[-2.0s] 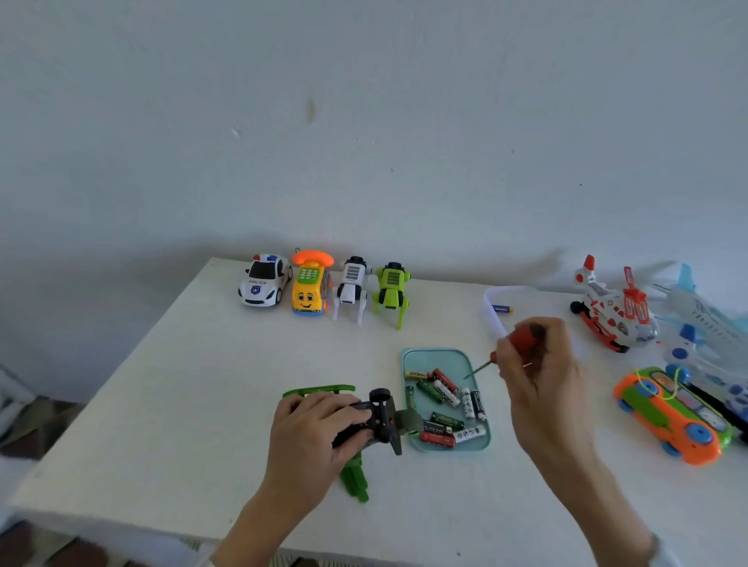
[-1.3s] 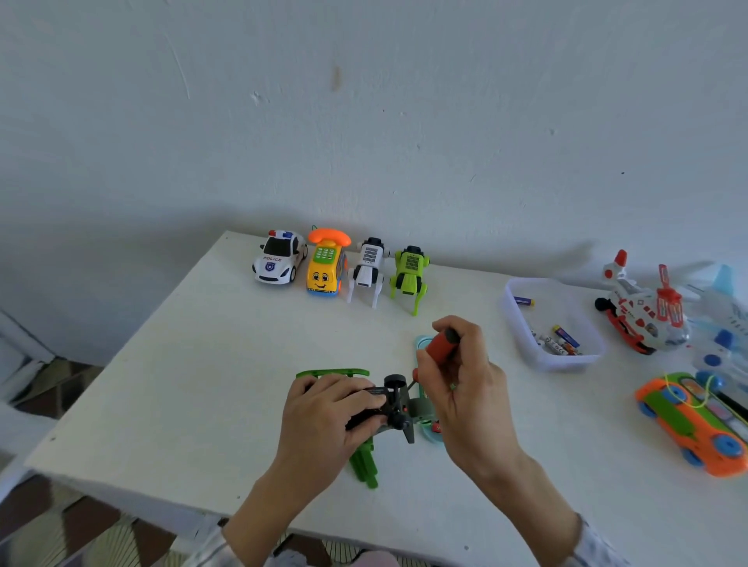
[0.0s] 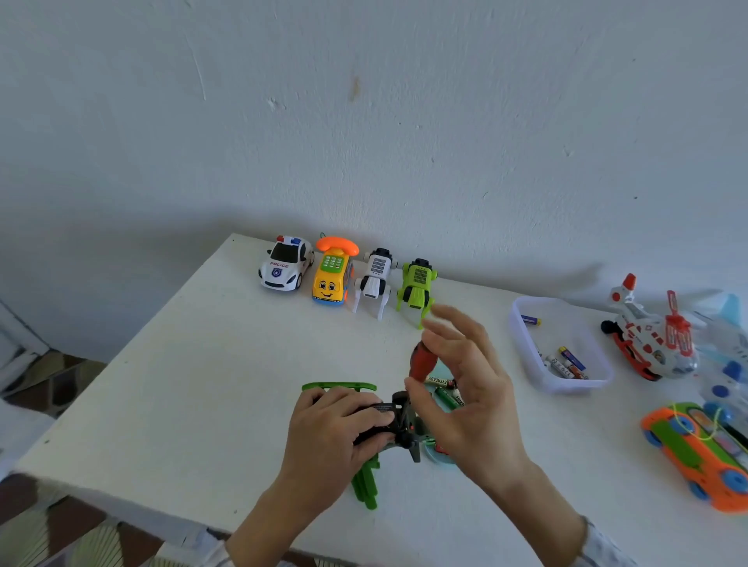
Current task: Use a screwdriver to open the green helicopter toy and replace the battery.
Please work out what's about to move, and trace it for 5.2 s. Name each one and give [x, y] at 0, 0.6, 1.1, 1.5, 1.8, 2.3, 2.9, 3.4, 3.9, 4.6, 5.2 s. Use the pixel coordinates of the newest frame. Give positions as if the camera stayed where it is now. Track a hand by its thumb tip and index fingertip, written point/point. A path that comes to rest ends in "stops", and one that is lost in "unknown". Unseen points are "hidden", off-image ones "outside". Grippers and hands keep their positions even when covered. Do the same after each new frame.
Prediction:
green toy helicopter: [374, 430] [376, 434] [379, 426] [381, 424] [380, 421] [380, 422] [380, 422] [380, 423] [382, 422] [390, 372] [525, 332]
red-handled screwdriver: [418, 369] [429, 405] [434, 384] [438, 368] [430, 362] [424, 357] [425, 360] [427, 357] [420, 363] [539, 402] [531, 414]
left hand: [395, 431]/[391, 417] [403, 433]/[398, 425] [400, 421]/[396, 414] [401, 417]/[400, 406] [402, 415]/[400, 404] [403, 415]/[401, 403] [402, 414]/[400, 403] [400, 416]/[399, 404] [399, 415]/[396, 406] [388, 351]/[368, 352] [518, 291]/[496, 295]
right hand: [408, 375]/[421, 343] [409, 406]/[431, 392] [402, 410]/[417, 396] [419, 377]/[440, 346] [418, 375]/[432, 340] [414, 362]/[429, 333] [416, 366]/[427, 330] [417, 358]/[418, 329] [415, 374]/[416, 331] [587, 443]/[607, 439] [598, 420]/[621, 414]

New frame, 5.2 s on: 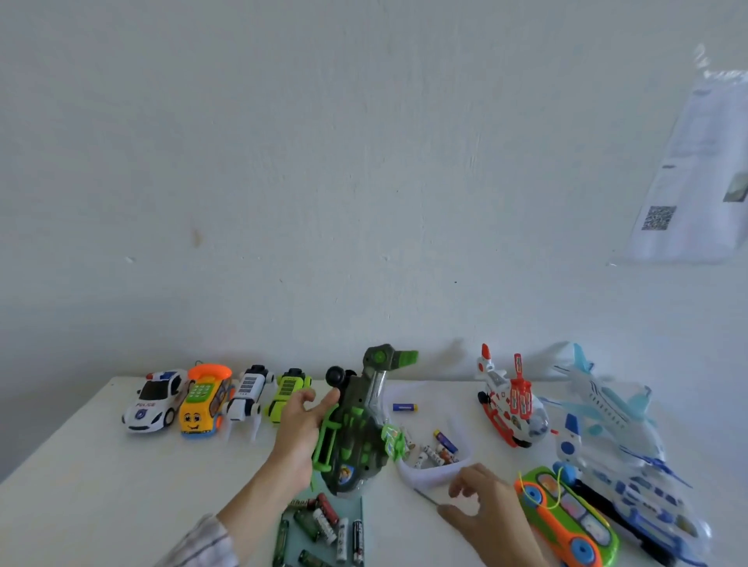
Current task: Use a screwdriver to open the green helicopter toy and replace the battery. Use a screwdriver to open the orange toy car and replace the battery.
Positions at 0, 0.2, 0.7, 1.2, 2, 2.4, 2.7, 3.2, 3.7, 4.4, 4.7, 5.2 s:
green toy helicopter: [354, 433] [378, 427] [343, 413] [332, 412] stops
red-handled screwdriver: [444, 509] [453, 519] [453, 519] [453, 519] [453, 519] [453, 519] [453, 519] [453, 519] [484, 498] [473, 453] [468, 460] [491, 470]
orange toy car: [566, 520] [566, 520] [566, 520] [566, 520] [560, 514] [556, 519] [505, 511] [422, 505] [416, 514] [433, 518] stops
green battery cover: [539, 523] [539, 523] hidden hidden [540, 517] [542, 514] [495, 501] [410, 522] [403, 523] [413, 526] [411, 527] [405, 527]
left hand: [337, 393]/[323, 400] [360, 392]/[351, 399] [320, 387]/[336, 411] [319, 387]/[317, 397] outside/[451, 541] outside/[445, 519] outside/[456, 458] [442, 555]/[417, 494] [425, 557]/[411, 496] [449, 553]/[417, 482] [443, 550]/[413, 481] [442, 553]/[416, 487]
right hand: [436, 513]/[449, 501] [401, 486]/[402, 429] [341, 422]/[359, 401] [334, 413]/[357, 400] [557, 537]/[567, 491] [567, 518]/[588, 488] [528, 495]/[537, 502] [478, 468]/[472, 476] [493, 508]/[501, 505] [459, 444]/[475, 459] [450, 451]/[467, 466] [504, 450]/[496, 472]

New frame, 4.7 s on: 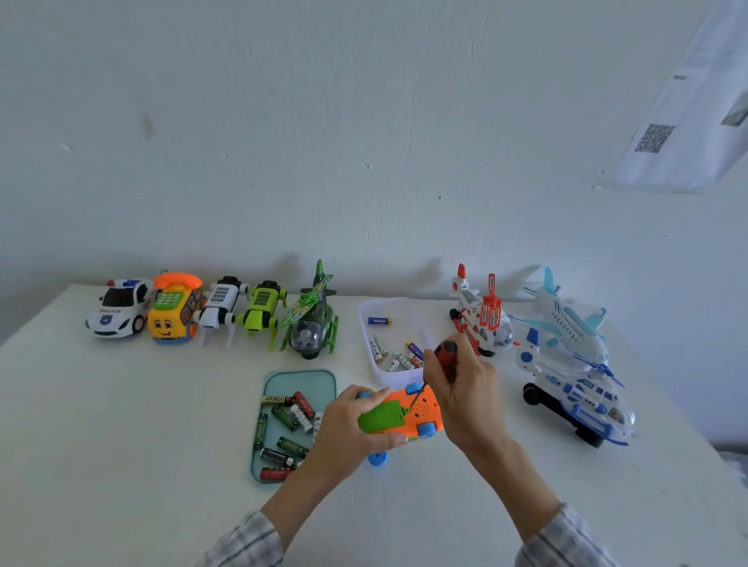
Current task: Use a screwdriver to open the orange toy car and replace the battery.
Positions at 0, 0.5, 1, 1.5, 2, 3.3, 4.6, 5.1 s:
red-handled screwdriver: [436, 367] [456, 377] [471, 430] [453, 480] [450, 479] [483, 389] [456, 406] [422, 411]
green battery cover: [382, 416] [377, 415] [381, 413] [380, 411] [378, 406] [214, 432] stops
left hand: [409, 435]/[385, 381] [409, 436]/[387, 386] [407, 433]/[389, 384] [404, 424]/[386, 385] [397, 410]/[381, 385] [412, 442]/[393, 395] [402, 425]/[392, 393] [408, 441]/[394, 384]
right hand: [424, 352]/[439, 364] [473, 354]/[463, 373] [467, 387]/[473, 394] [410, 387]/[417, 397] [405, 387]/[415, 397] [474, 347]/[477, 376] [472, 380]/[472, 400] [406, 409]/[418, 422]

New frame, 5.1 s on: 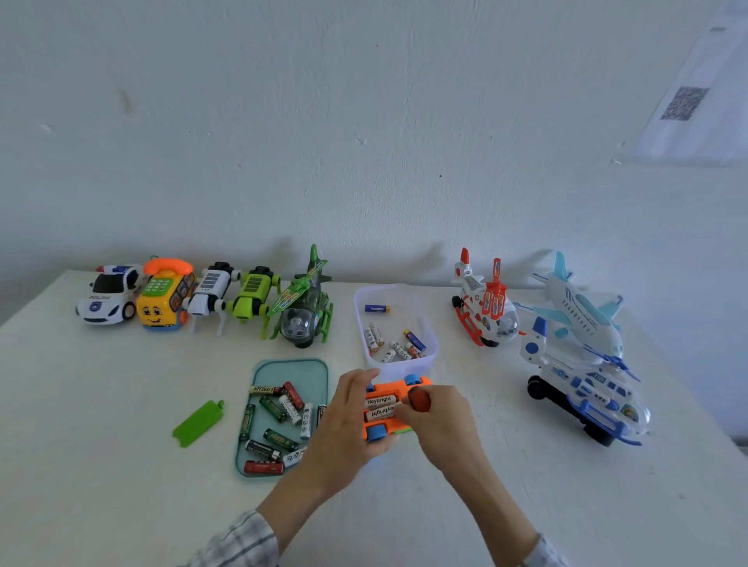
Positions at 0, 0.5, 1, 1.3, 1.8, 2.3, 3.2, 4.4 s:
red-handled screwdriver: [422, 402] [435, 330] [401, 324] [393, 337] [369, 354] [459, 316] [400, 331] [228, 413]
orange toy car: [395, 409] [398, 413] [399, 415] [399, 417] [405, 421] [407, 419] [342, 405] [172, 442]
left hand: [399, 436]/[385, 376] [395, 448]/[381, 394] [391, 444]/[379, 395] [392, 447]/[382, 391] [400, 450]/[377, 406] [397, 451]/[387, 394] [339, 446]/[315, 383] [161, 492]/[152, 431]
right hand: [397, 403]/[409, 417] [411, 335]/[421, 338] [388, 314]/[401, 336] [373, 325]/[386, 345] [321, 353]/[337, 352] [373, 325]/[404, 325] [392, 341]/[405, 350] [333, 411]/[337, 402]

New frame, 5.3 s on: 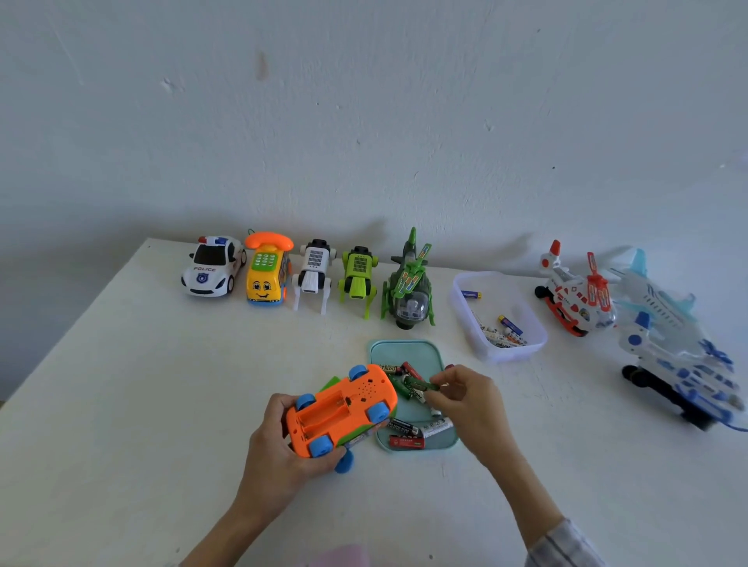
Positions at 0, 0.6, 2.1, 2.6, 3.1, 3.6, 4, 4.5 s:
orange toy car: [341, 412] [330, 403] [361, 416] [364, 412] [355, 417] [348, 405] [342, 398] [343, 401]
green battery: [421, 385] [440, 373] hidden hidden hidden hidden hidden hidden
red battery: [411, 373] [411, 373] [383, 367] [365, 388] [347, 408] [333, 405] [325, 399] [324, 403]
red battery: [407, 442] [407, 442] [407, 442] [407, 442] [407, 442] [407, 442] [407, 442] [399, 422]
left hand: [348, 460]/[311, 407] [349, 448]/[303, 407] [360, 459]/[327, 413] [362, 456]/[329, 415] [361, 458]/[333, 410] [355, 449]/[321, 405] [357, 441]/[313, 403] [352, 444]/[312, 406]
right hand: [428, 395]/[431, 389] [451, 357]/[456, 367] [391, 350]/[388, 346] [348, 430]/[337, 432] [320, 421]/[347, 382] [369, 366]/[373, 356] [404, 426]/[398, 426] [399, 422]/[395, 419]

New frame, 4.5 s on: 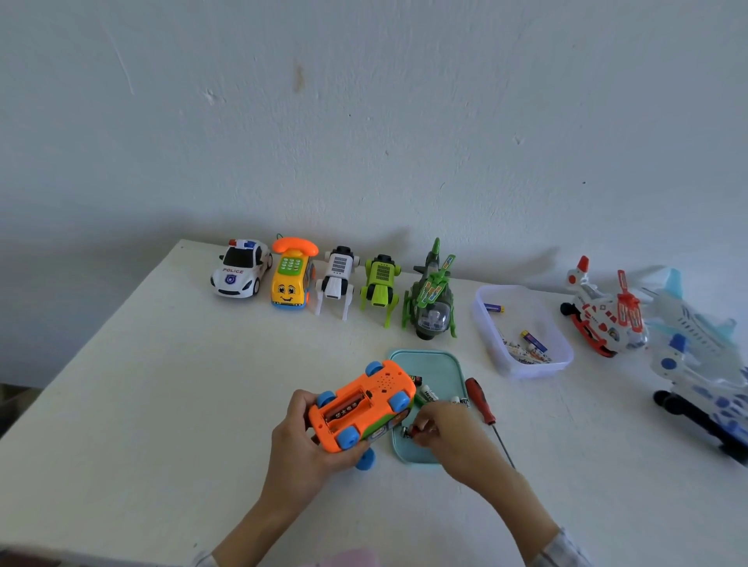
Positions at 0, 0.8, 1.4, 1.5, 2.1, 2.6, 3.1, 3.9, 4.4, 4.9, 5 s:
orange toy car: [362, 407] [368, 408] [351, 399] [350, 394] [258, 363] [318, 371] [566, 381] outside outside outside outside
green battery cover: hidden hidden hidden hidden [342, 409] [375, 394] [614, 334] [702, 363] [734, 361] [745, 362] [739, 361]
red battery: [344, 408] [350, 410] [336, 397] [333, 391] [243, 364] [302, 367] [544, 368] hidden hidden hidden hidden
red battery: [417, 433] [380, 401] [335, 422] [330, 414] [247, 371] [316, 377] [592, 386] hidden hidden hidden hidden
left hand: [369, 451]/[331, 410] [373, 456]/[345, 404] [364, 441]/[327, 381] [355, 438]/[321, 377] [269, 405]/[232, 367] [327, 414]/[298, 366] [564, 430]/[533, 349] outside outside outside outside
right hand: [417, 433]/[413, 429] [370, 395]/[386, 407] [353, 395]/[366, 415] [355, 423]/[348, 419] [352, 416]/[331, 382] [400, 407]/[388, 396] [638, 338]/[639, 326] [747, 415]/outside outside outside outside

